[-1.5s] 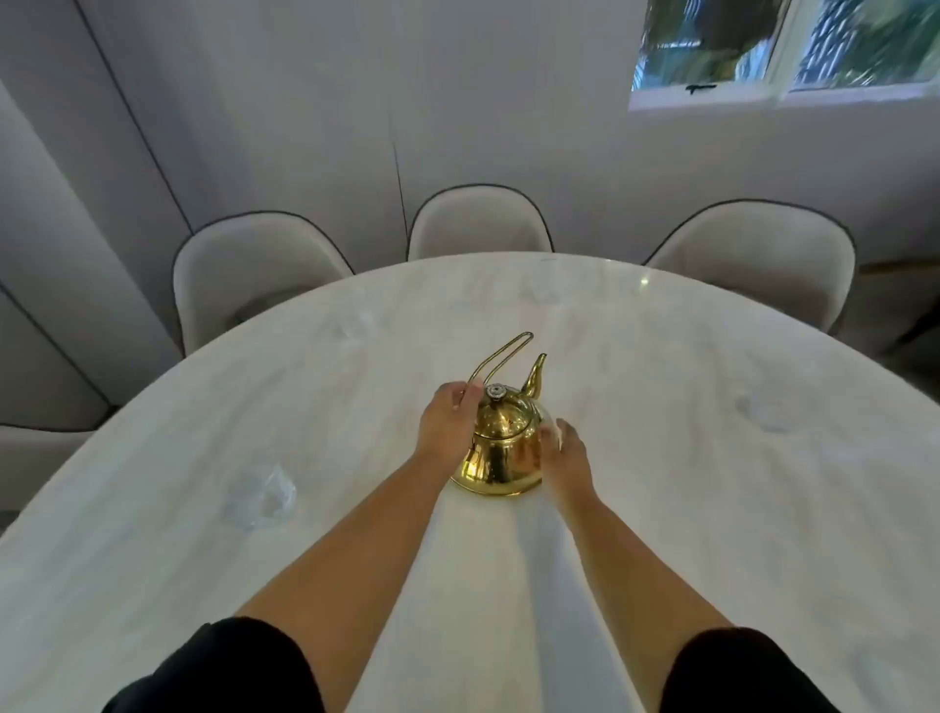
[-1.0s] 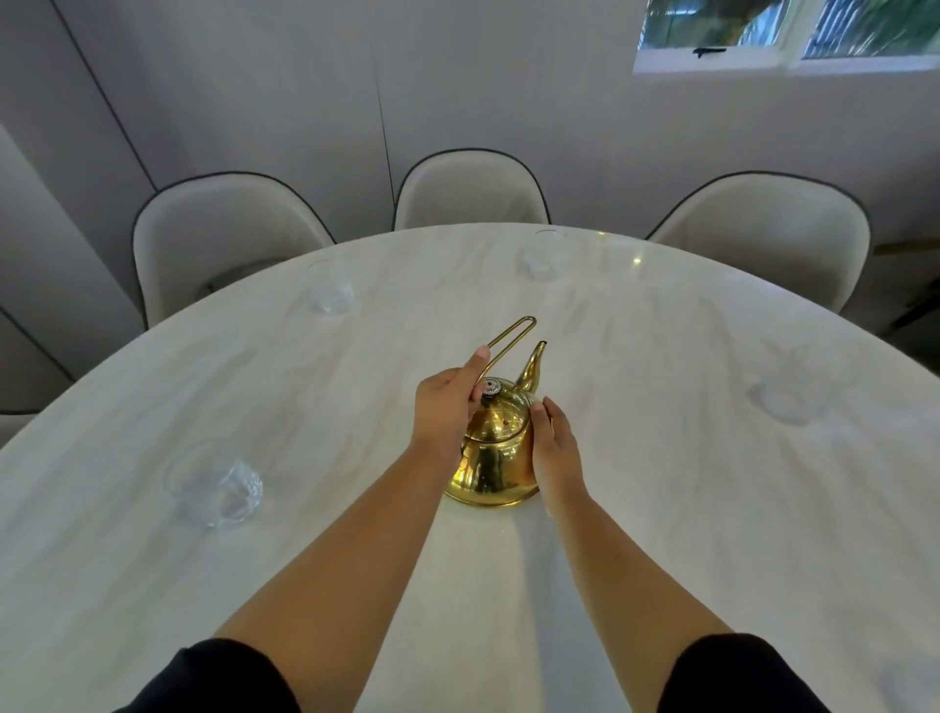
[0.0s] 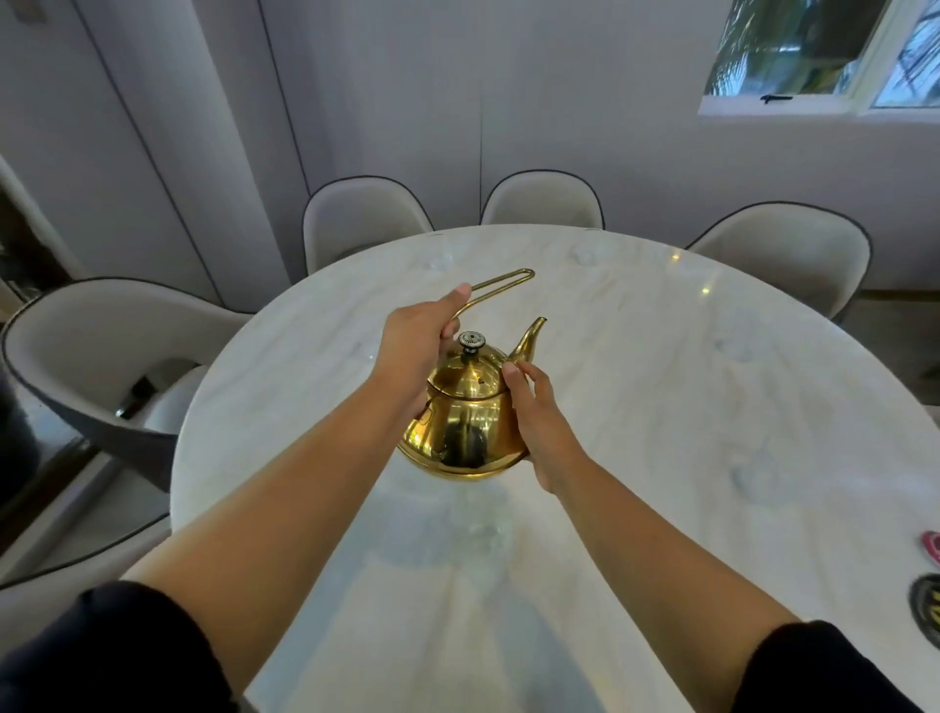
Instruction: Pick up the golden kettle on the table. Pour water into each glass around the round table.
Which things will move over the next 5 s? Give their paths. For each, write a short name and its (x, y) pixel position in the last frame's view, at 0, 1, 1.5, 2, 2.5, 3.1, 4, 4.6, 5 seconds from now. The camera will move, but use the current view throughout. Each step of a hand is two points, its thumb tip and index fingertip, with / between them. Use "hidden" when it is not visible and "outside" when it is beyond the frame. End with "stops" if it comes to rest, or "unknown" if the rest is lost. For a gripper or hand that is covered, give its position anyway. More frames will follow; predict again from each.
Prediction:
golden kettle: (467, 412) (340, 612) (351, 607) (355, 610) (358, 609) (356, 610) (353, 612) (354, 616) (369, 631)
left hand: (466, 282)/(452, 335) (372, 473)/(318, 533) (396, 471)/(361, 521) (406, 474)/(375, 517) (413, 470)/(382, 513) (420, 468)/(387, 510) (417, 468)/(388, 509) (416, 473)/(385, 514) (389, 486)/(357, 562)
right hand: (506, 360)/(514, 361) (396, 548)/(412, 531) (407, 547)/(412, 543) (416, 552)/(399, 563) (419, 550)/(402, 562) (419, 552)/(402, 565) (416, 550)/(401, 565) (417, 553)/(399, 567) (418, 557)/(428, 540)

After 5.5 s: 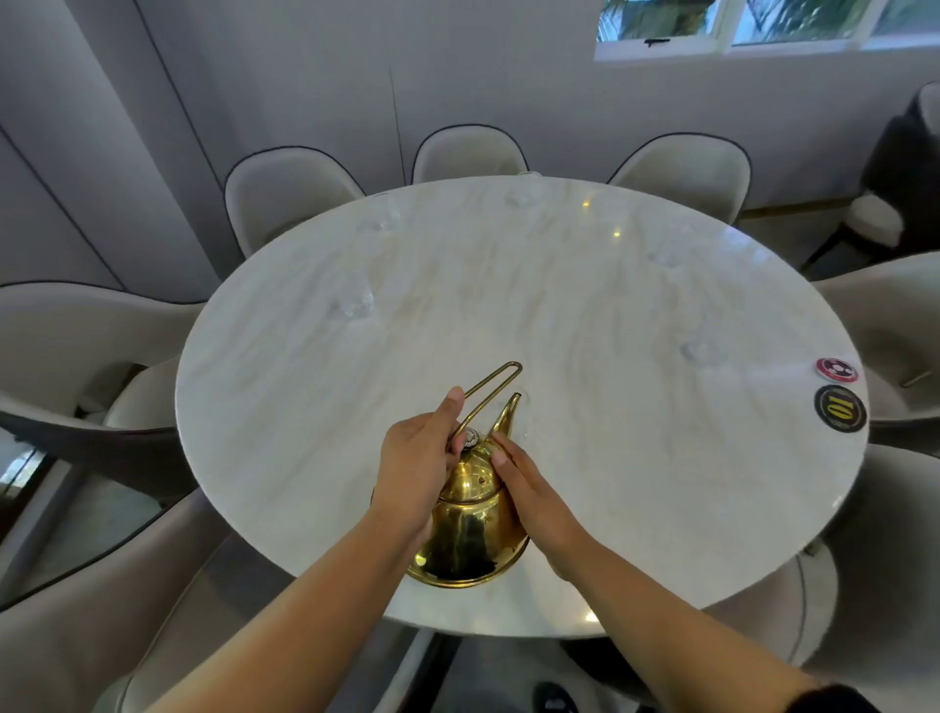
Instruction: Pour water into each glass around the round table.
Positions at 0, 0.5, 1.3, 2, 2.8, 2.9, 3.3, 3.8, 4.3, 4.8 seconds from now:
golden kettle: (468, 515) (622, 540) (937, 495) (908, 400) (847, 360) stops
left hand: (457, 388)/(458, 454) (623, 394)/(636, 466) outside (894, 287)/outside (822, 262)/(855, 281) (814, 262)/(845, 278) (801, 263)/(835, 278) (800, 263)/(834, 276) (804, 258)/(842, 273) (807, 253)/(846, 268)
right hand: (491, 447)/(486, 430) (643, 464)/(618, 443) (908, 426)/(852, 409) (864, 348)/(817, 350) (807, 324)/(757, 337) (808, 322)/(757, 336) (799, 322)/(755, 340) (800, 326)/(770, 344) (802, 323)/(769, 343) (801, 322)/(765, 352)

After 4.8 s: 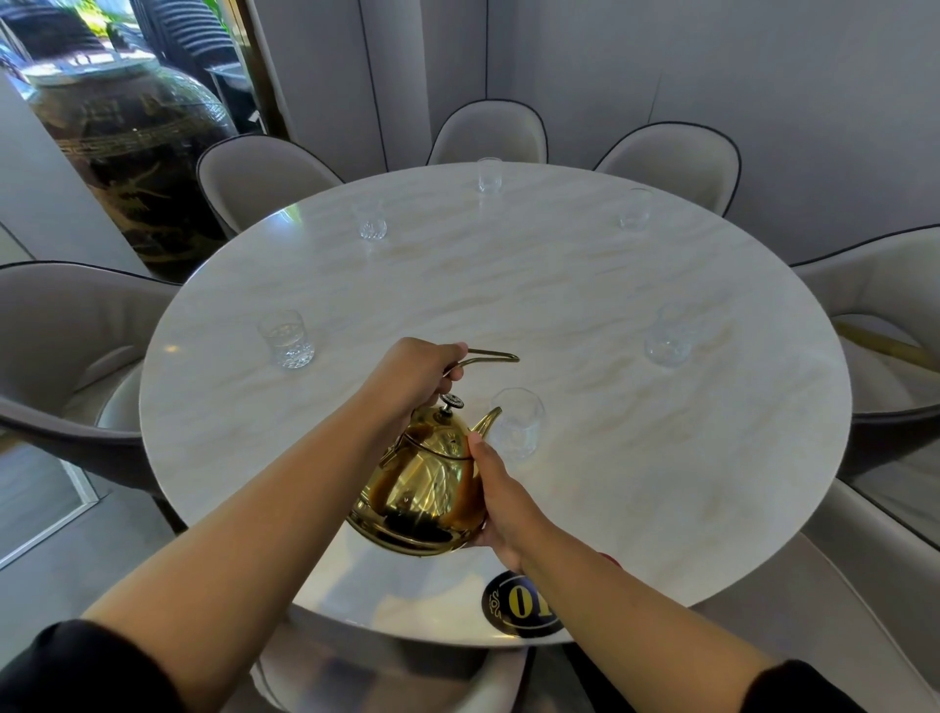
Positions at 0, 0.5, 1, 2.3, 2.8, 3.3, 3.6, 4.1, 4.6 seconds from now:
golden kettle: (421, 481) (422, 483) (424, 483) (457, 520) (453, 575) outside outside outside outside
left hand: (466, 343)/(456, 377) (467, 344)/(460, 378) (471, 344)/(463, 378) (443, 392)/(449, 439) (439, 433)/(430, 516) (598, 600)/outside outside outside outside
right hand: (471, 433)/(456, 445) (471, 436)/(457, 446) (473, 434)/(457, 449) (484, 454)/(479, 441) (491, 499)/(499, 458) (623, 678)/(626, 608) outside/(837, 712) outside outside

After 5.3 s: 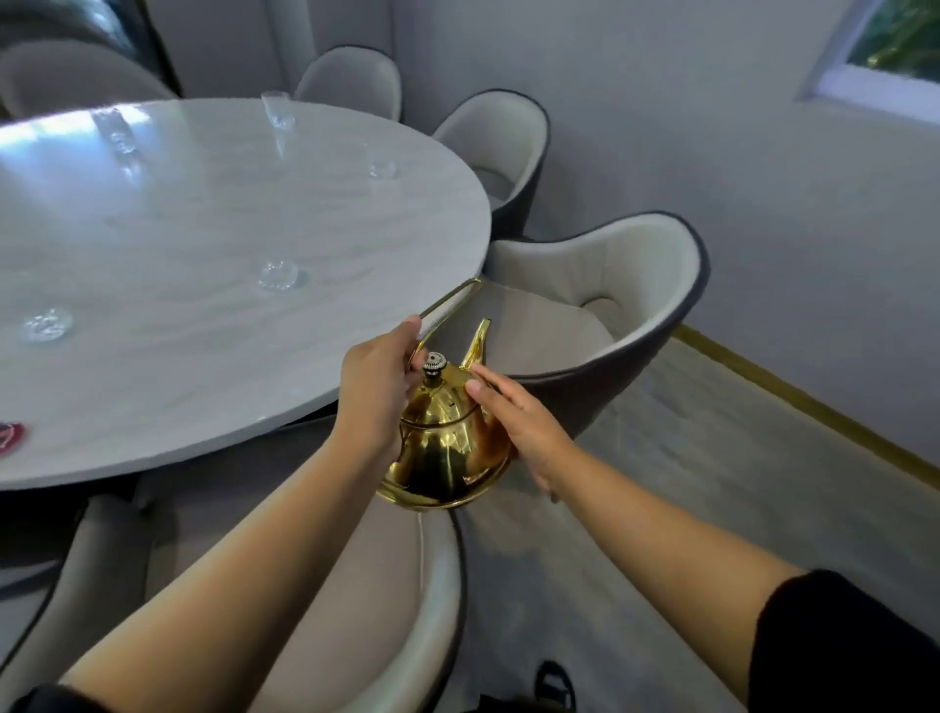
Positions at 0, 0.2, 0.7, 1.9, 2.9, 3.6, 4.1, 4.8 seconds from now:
golden kettle: (444, 440) (479, 405) (440, 341) (283, 253) (273, 255) stops
left hand: (416, 317)/(420, 362) (438, 293)/(460, 331) (388, 250)/(423, 273) (220, 161)/(255, 169) (220, 154)/(243, 166) (218, 149)/(240, 162) stops
right hand: (464, 383)/(464, 364) (487, 354)/(475, 340) (431, 307)/(414, 304) (275, 230)/(262, 251) (271, 232)/(259, 258) stops

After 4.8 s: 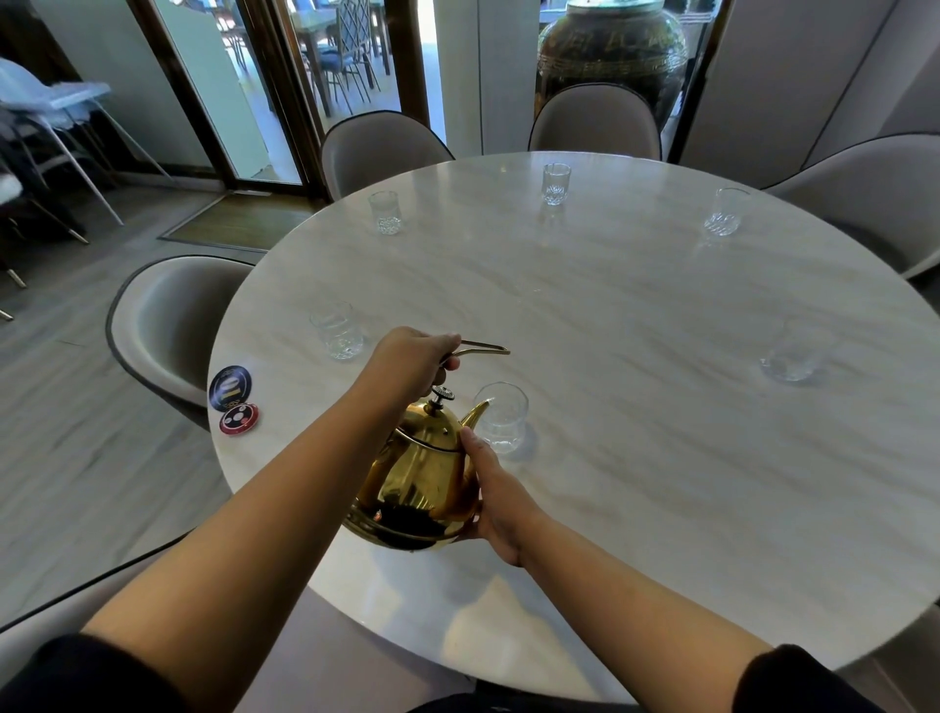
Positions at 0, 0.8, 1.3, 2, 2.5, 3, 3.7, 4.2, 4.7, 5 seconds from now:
golden kettle: (416, 475) (419, 480) (421, 507) (459, 712) outside hidden outside outside outside outside
left hand: (456, 334)/(458, 366) (455, 340)/(456, 372) (411, 382)/(410, 431) (455, 559)/(440, 678) outside unknown
right hand: (466, 428)/(447, 442) (468, 434)/(448, 442) (453, 451)/(457, 437) (519, 634)/(526, 561) outside outside outside outside outside outside

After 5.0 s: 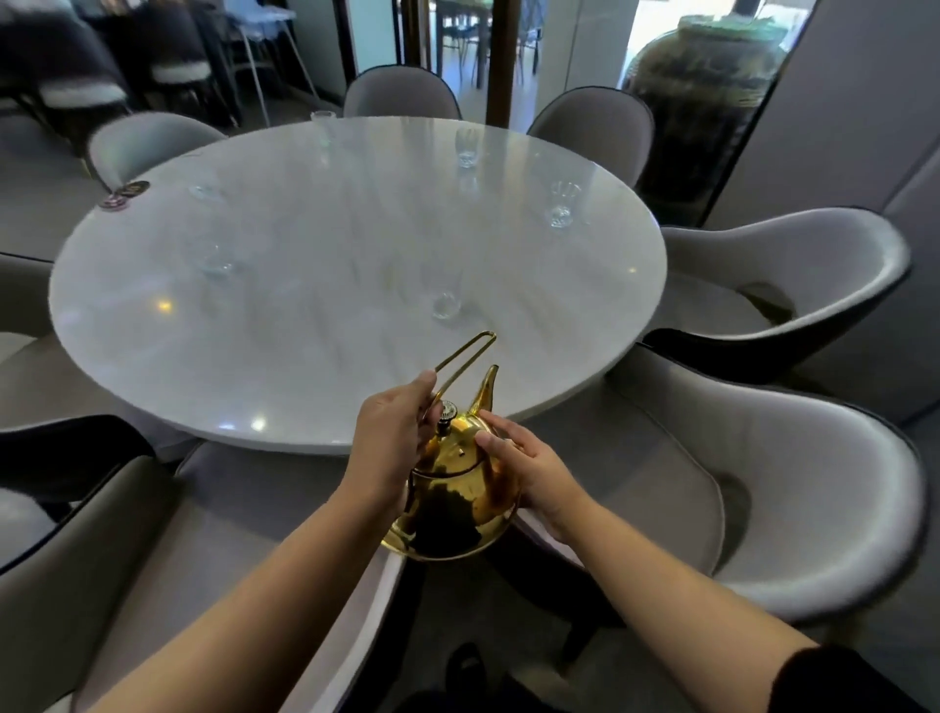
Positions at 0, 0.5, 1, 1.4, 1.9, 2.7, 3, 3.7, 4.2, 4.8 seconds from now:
golden kettle: (452, 490) (412, 351) (393, 303) (393, 294) (394, 291) (392, 294) (392, 293) (392, 293) (394, 289) (402, 297)
left hand: (431, 368)/(443, 421) (390, 243)/(406, 275) (387, 203)/(402, 219) (399, 191)/(415, 210) (404, 189)/(422, 206) (407, 190)/(410, 211) (408, 190)/(411, 209) (409, 190)/(410, 208) (413, 186)/(414, 205) (400, 198)/(417, 214)
right hand: (474, 436)/(471, 414) (430, 312)/(424, 312) (417, 275)/(411, 286) (420, 270)/(410, 287) (421, 267)/(411, 284) (421, 262)/(408, 286) (420, 261)/(408, 286) (419, 261)/(406, 288) (422, 256)/(408, 283) (423, 268)/(414, 285)

